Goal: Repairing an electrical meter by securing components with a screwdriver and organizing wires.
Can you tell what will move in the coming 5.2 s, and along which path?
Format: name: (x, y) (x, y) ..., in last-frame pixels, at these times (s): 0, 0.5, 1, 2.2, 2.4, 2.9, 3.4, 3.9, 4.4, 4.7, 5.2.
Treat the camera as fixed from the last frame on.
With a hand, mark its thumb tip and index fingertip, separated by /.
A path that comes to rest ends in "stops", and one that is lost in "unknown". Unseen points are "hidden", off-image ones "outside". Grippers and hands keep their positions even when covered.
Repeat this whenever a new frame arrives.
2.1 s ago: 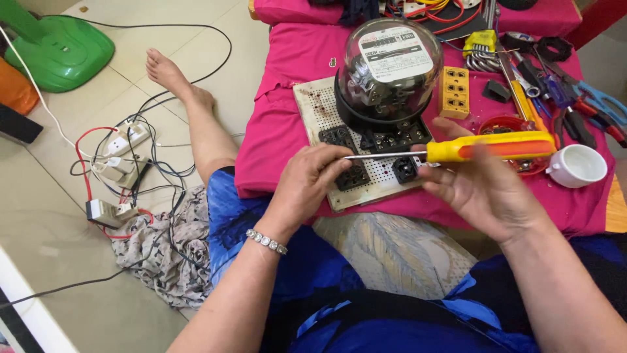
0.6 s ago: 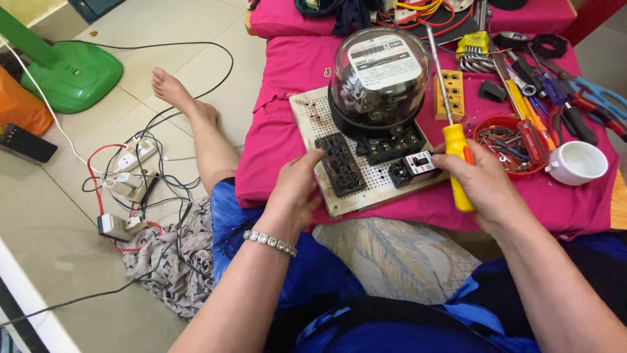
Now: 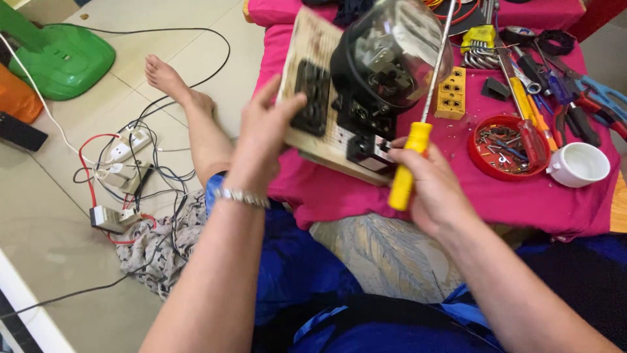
yellow and red screwdriver: (420, 131) (386, 127) (370, 119) (414, 174) (411, 168) (412, 183) (413, 182) (403, 185) (409, 183) (416, 175) (402, 184)
electric meter on perforated board: (361, 88) (385, 70) (389, 68) (373, 63) stops
left hand: (308, 96)/(281, 75) (346, 52)/outside (341, 92)/(294, 27) (309, 68)/(311, 61) (309, 68)/(311, 63) (302, 66)/(310, 71) (304, 66)/(310, 76) (302, 67)/(309, 76) (305, 67)/(311, 76) (310, 68)/(310, 75) (311, 64)/(310, 75)
right hand: (388, 156)/(396, 143) (359, 144)/(359, 133) (343, 135)/(344, 125) (422, 204)/(423, 168) (421, 198)/(420, 164) (423, 213)/(423, 182) (423, 211)/(424, 181) (420, 205)/(402, 188) (411, 220)/(421, 183) (424, 207)/(426, 172) (412, 223)/(407, 185)

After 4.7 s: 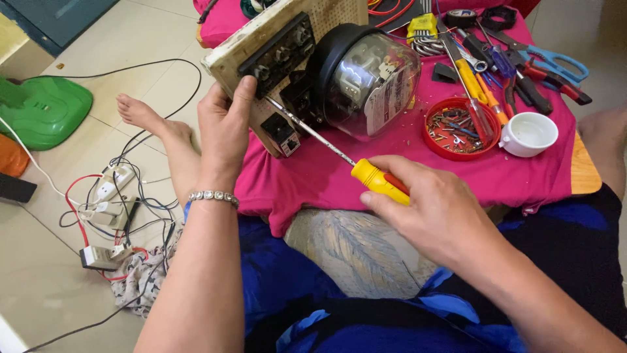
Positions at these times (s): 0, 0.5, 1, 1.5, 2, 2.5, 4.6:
yellow and red screwdriver: (362, 170) (351, 180) (356, 166) (353, 167) (357, 162) stops
right hand: (370, 199)/(373, 166) (362, 217)/(358, 181) (378, 183)/(360, 173) (398, 154)/(366, 190) (400, 162)/(353, 180) (401, 156)/(366, 178) (398, 160)/(369, 196)

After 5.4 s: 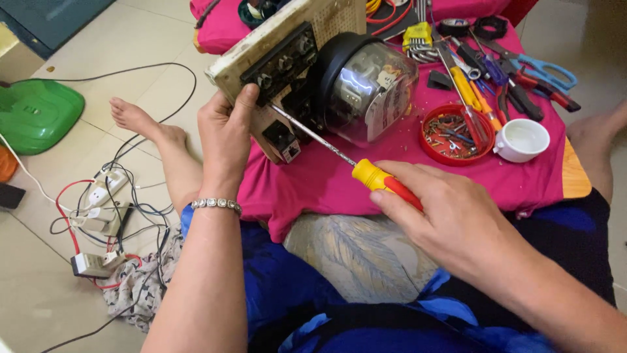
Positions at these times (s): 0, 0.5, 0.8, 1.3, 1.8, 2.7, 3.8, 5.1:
yellow and red screwdriver: (363, 171) (357, 176) (358, 175) (355, 176) (349, 180) (357, 176) (435, 83) (423, 128)
electric meter on perforated board: (311, 76) (315, 76) (314, 77) (311, 78) (311, 77) (311, 77) (317, 81) (335, 83)
left hand: (251, 90)/(257, 96) (252, 93)/(259, 97) (252, 92)/(258, 95) (251, 92)/(256, 95) (251, 93)/(257, 94) (252, 92)/(256, 97) (249, 83)/(253, 86) (307, 81)/(275, 17)
right hand: (381, 199)/(382, 173) (379, 197)/(367, 190) (387, 179)/(369, 208) (371, 211)/(363, 179) (377, 188)/(357, 194) (390, 170)/(344, 196) (412, 89)/(421, 90) (402, 144)/(409, 144)

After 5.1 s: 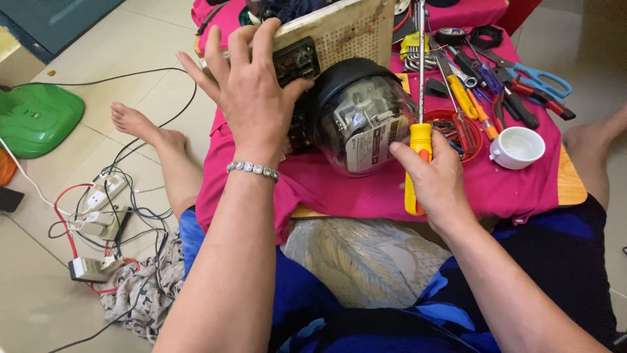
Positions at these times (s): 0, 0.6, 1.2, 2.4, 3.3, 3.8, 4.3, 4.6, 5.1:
yellow and red screwdriver: (420, 133) (395, 175) (389, 171) (385, 178) (397, 160) (394, 160) (393, 158) (394, 165) (379, 170)
left hand: (305, 85)/(273, 23) (306, 81)/(274, 24) (301, 87)/(279, 26) (294, 87)/(278, 34) (286, 88)/(278, 36) (284, 87)/(277, 37) (289, 87)/(276, 37) stops
right hand: (399, 149)/(407, 149) (393, 202)/(400, 160) (394, 189)/(391, 163) (390, 201)/(384, 177) (446, 165)/(384, 169) (436, 174)/(381, 176) (432, 172)/(400, 171) (403, 205)/(409, 161) (396, 204)/(389, 165)

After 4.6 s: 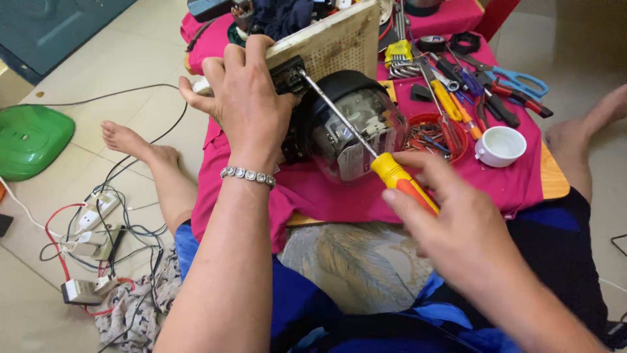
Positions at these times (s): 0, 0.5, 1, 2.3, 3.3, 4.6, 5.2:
yellow and red screwdriver: (383, 165) (369, 170) (373, 161) (379, 172) (379, 182) (382, 164) (381, 166)
right hand: (393, 202)/(397, 160) (387, 200)/(378, 166) (400, 189)/(375, 180) (392, 201)/(387, 157) (382, 215)/(388, 184) (421, 170)/(360, 174) (427, 168)/(365, 176)

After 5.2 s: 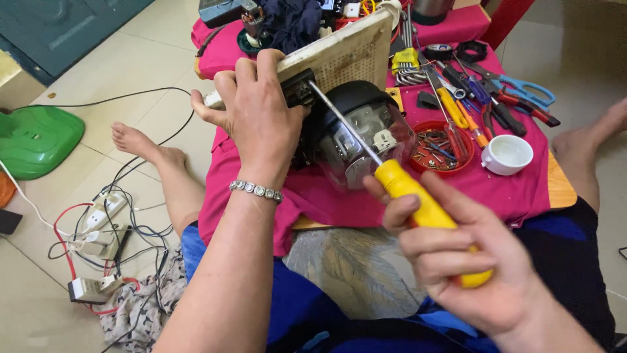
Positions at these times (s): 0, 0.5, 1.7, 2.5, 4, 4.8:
yellow and red screwdriver: (389, 173) (386, 166) (385, 173) (380, 179) (385, 175) (379, 185)
left hand: (288, 106)/(278, 58) (283, 104)/(277, 56) (285, 105)/(278, 55) (284, 103)/(276, 55) (305, 109)/(273, 62) (302, 110)/(276, 81)
right hand: (435, 175)/(372, 181) (432, 175)/(365, 177) (417, 179)/(370, 184) (393, 204)/(388, 179) (424, 187)/(388, 189) (398, 201)/(377, 184)

